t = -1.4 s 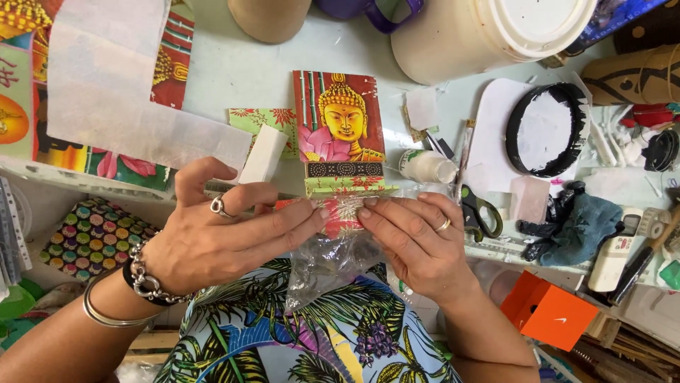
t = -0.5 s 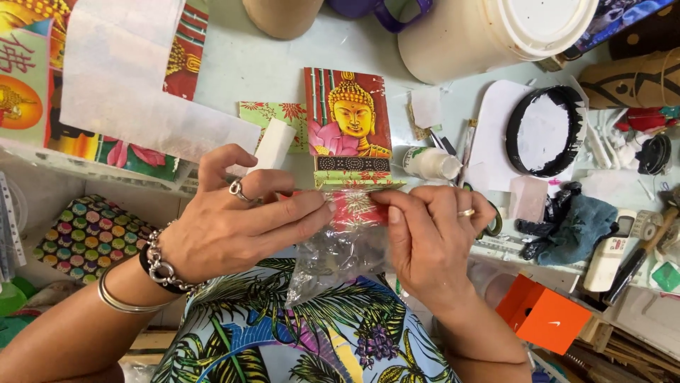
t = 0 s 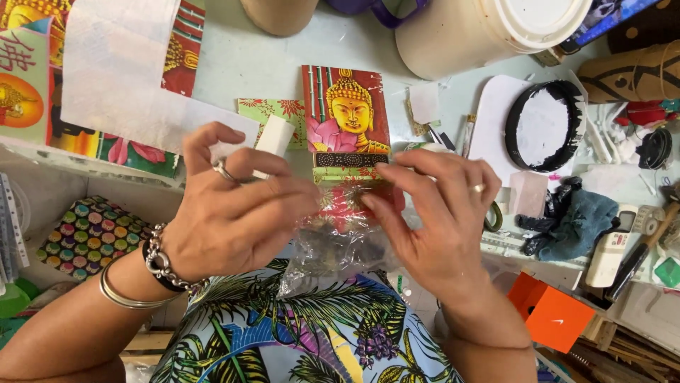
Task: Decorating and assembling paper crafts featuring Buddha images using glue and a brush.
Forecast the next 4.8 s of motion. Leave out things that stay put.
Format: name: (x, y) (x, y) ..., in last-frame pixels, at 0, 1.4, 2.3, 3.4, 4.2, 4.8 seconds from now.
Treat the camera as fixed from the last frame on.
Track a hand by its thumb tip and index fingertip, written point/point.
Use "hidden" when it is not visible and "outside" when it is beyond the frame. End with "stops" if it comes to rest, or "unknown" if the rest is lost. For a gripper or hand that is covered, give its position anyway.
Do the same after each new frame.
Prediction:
clear plastic sheet: (340, 236) (340, 227) (348, 228) (449, 224) (474, 195) (566, 183)
left hand: (304, 207)/(317, 204) (312, 187)/(319, 168) (319, 186)/(318, 157) (336, 221)/(349, 208) (336, 217)/(351, 204) (331, 184)/(336, 157)
right hand: (362, 197)/(381, 167) (342, 252)/(336, 203) (386, 227)/(389, 226) (439, 249)/(444, 232) (419, 217)/(408, 191) (522, 189)/(550, 165)

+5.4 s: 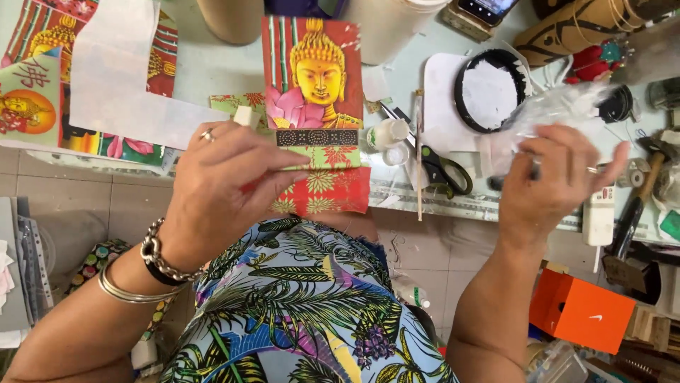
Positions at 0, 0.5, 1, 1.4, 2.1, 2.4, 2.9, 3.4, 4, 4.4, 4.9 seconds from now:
Buddha-decorated stand with red floral paper: (314, 113) (310, 126) (305, 129) (306, 139) (308, 137) (299, 143) (278, 157) stops
clear plastic sheet: (552, 119) (609, 158) (597, 130) (533, 132) stops
left hand: (296, 173)/(301, 163) (293, 209)/(305, 207) (293, 205)/(305, 206) (299, 216)/(316, 214) (301, 213)/(317, 216) (250, 221)/(221, 166) (286, 203)/(279, 196) (287, 197)/(276, 188) stops
right hand: (538, 138)/(523, 143) (575, 141)/(644, 128) (576, 156)/(634, 140) (350, 232)/(363, 196) (368, 213)/(360, 199) (363, 211)/(356, 203) (334, 223)/(351, 192) (325, 227)/(342, 191) (324, 224)/(351, 173) (346, 213)/(370, 168) (358, 201)/(375, 166)

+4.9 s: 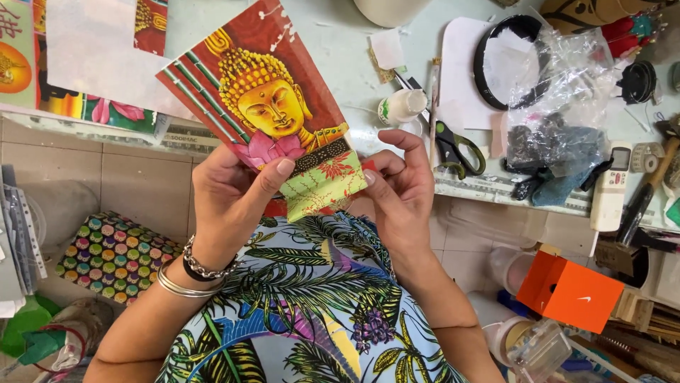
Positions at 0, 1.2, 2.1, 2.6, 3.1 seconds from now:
Buddha-decorated stand with red floral paper: (276, 119) (268, 121) (302, 204) (306, 202) (300, 204)
black and green scissors: (444, 136) (444, 136) (460, 155) (481, 163) (561, 198)
left hand: (284, 171)/(280, 158) (280, 175)/(266, 151) (295, 219)/(301, 221) (281, 221)/(286, 230) (280, 226)/(281, 234)
right hand: (364, 175)/(384, 136) (451, 167)/(466, 129) (475, 178)/(478, 150) (496, 184)/(511, 170) (559, 211)/(584, 207)

